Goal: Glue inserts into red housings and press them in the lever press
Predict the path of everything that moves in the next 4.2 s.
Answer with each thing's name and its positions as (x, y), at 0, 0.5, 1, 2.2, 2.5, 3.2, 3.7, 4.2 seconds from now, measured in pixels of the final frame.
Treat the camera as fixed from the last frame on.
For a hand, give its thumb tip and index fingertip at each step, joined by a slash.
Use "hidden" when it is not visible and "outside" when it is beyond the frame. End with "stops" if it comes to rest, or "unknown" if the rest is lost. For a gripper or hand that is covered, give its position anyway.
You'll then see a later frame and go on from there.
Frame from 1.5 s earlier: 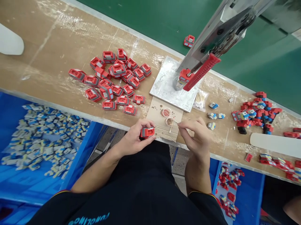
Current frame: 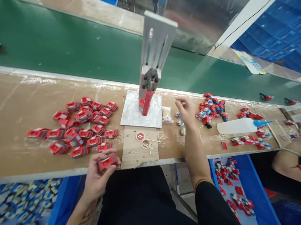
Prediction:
red housing with grey trim: (108, 162) (101, 167) (89, 194) (137, 159) (134, 159) (138, 171) (138, 186) (90, 139)
red housing with grey trim: hidden (166, 81) (102, 122) (112, 127) stops
grey, blue and yellow insert: (182, 132) (182, 132) (182, 132) (156, 167) (140, 165) (137, 186) (136, 206) (92, 152)
left hand: (116, 164)/(105, 160) (108, 167)/(98, 166) (95, 205)/(87, 191) (141, 169)/(137, 153) (138, 183)/(132, 156) (142, 197)/(139, 172) (141, 210)/(141, 190) (79, 150)/(78, 139)
right hand: (171, 102)/(168, 99) (163, 87)/(163, 87) (105, 133)/(101, 128) (150, 176)/(157, 159) (132, 173)/(142, 161) (143, 202)/(138, 157) (140, 221)/(133, 177) (146, 129)/(144, 119)

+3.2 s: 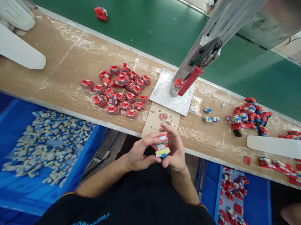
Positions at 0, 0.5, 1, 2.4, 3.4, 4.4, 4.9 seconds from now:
red housing with grey trim: (160, 142) (164, 153) (131, 98) (165, 76) (181, 82) stops
grey, blue and yellow insert: (162, 152) (160, 164) (130, 108) hidden hidden hidden hidden
red housing with fitted insert: (179, 84) (179, 84) (179, 84) (209, 71) (238, 78) stops
red housing with fitted insert: (101, 13) (101, 13) (101, 13) (101, 13) (101, 13) (101, 13) (161, 28)
left hand: (161, 163)/(164, 142) (160, 171)/(167, 155) (124, 102)/(121, 95) (164, 89)/(159, 79) (178, 90)/(180, 83) (176, 91)/(179, 84) (165, 39)/(163, 34)
right hand: (163, 166)/(163, 130) (161, 177)/(158, 144) (178, 108)/(178, 99) (206, 65)/(209, 65) (300, 66)/(261, 51) (182, 97)/(180, 89) (207, 139)/(204, 137)

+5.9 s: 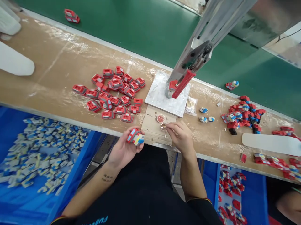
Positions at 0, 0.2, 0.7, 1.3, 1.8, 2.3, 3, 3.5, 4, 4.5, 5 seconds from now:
cotton swab: (166, 127) (167, 126) (172, 128) (172, 129) (173, 129) (166, 128) (170, 128) (170, 128) (170, 128) (163, 127) (164, 144)
red housing with fitted insert: (136, 137) (134, 136) (133, 134) (137, 136) (136, 135) (136, 134) (215, 94) (210, 71) (217, 75) stops
red housing with grey trim: (72, 16) (72, 16) (72, 16) (72, 16) (72, 16) (72, 16) (72, 16) (97, 21) (117, 25) (145, 134) (150, 139)
left hand: (131, 131)/(138, 129) (140, 135)/(142, 126) (144, 144)/(143, 130) (143, 143)/(139, 128) (142, 137)/(139, 131) (135, 131)/(133, 127) (160, 110)/(159, 94) (130, 45)/(130, 40) (125, 43)/(113, 23) (149, 140)/(145, 132) (155, 147)/(155, 136)
right hand: (166, 127)/(163, 128) (165, 126)/(163, 128) (176, 128)/(178, 129) (177, 130)/(179, 131) (177, 130)/(180, 131) (170, 129)/(170, 130) (208, 95)/(218, 85) (206, 71)/(213, 66) (172, 132)/(171, 126) (164, 127)/(161, 129) (165, 142)/(166, 142)

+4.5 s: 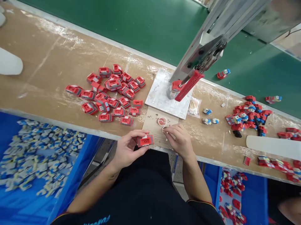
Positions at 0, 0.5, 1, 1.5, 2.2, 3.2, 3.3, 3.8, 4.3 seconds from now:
cotton swab: (165, 129) (166, 150) (162, 150) (159, 150) (179, 139) (160, 144) (160, 145) (158, 150) (158, 149)
red housing with grey trim: (145, 141) (152, 147) (151, 150) (150, 150) (147, 146) (149, 146) stops
left hand: (150, 146)/(146, 138) (156, 154)/(156, 143) (156, 155)/(156, 146) (155, 154)/(156, 145) (152, 149)/(153, 142) (153, 148)/(155, 142) (153, 148)/(154, 142) (152, 148)/(154, 144) (154, 150)/(156, 145)
right hand: (166, 132)/(163, 134) (168, 152)/(169, 152) (163, 150)/(164, 152) (164, 152)/(162, 156) (178, 140)/(177, 141) (166, 145)/(164, 149) (166, 146)/(163, 149) (163, 150)/(161, 154) (162, 151)/(160, 153)

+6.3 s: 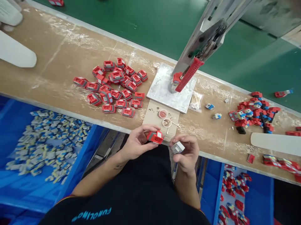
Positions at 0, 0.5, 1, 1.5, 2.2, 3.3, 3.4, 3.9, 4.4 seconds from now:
red housing with grey trim: (177, 78) (177, 78) (177, 78) (177, 78) (177, 78) (196, 80) (198, 80) (219, 69) (256, 51)
red press lever: (189, 75) (189, 75) (189, 75) (189, 75) outside (220, 41) outside (198, 70) (198, 70)
red housing with grey trim: (155, 137) (152, 137) (153, 135) (150, 138) (118, 106) hidden hidden (169, 75) (163, 74)
grey, blue and yellow insert: (178, 148) (173, 142) (158, 140) (153, 146) (123, 113) (252, 73) outside hidden hidden
left hand: (159, 145)/(156, 133) (154, 143)/(159, 125) (156, 141)/(159, 126) (151, 152)/(154, 125) (121, 116)/(116, 98) unknown
right hand: (172, 161)/(179, 143) (171, 152)/(172, 145) (154, 145)/(157, 136) (185, 145)/(178, 121) (274, 22)/outside (177, 87)/(181, 78) (183, 87)/(187, 81) (203, 62)/(207, 61) (208, 72)/(207, 63)

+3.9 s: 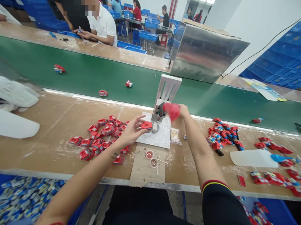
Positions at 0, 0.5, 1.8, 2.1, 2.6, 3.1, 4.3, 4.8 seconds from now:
red housing with grey trim: (173, 122) (182, 116) stops
red press lever: (171, 111) (171, 111) (178, 76) (162, 133) (160, 132) (156, 134) (156, 127) (157, 127)
red housing with grey trim: (146, 126) (143, 123) (156, 122) (156, 124) stops
red housing with grey trim: (103, 93) (103, 93) (103, 93) (103, 93) (103, 93) (103, 93) (103, 93) (141, 100)
left hand: (149, 130)/(147, 119) (146, 128)/(145, 120) (159, 126)/(160, 120) (158, 127)/(161, 120) (159, 126)/(161, 120) (158, 127)/(161, 120) (154, 126)/(157, 118) (149, 98)/(148, 95)
right hand: (173, 106)/(175, 104) (174, 116)/(171, 111) (175, 94)/(175, 72) (179, 145)/(165, 126) (162, 138)/(156, 134) (157, 141)/(155, 138) (161, 142)/(157, 136) (175, 175)/(172, 169)

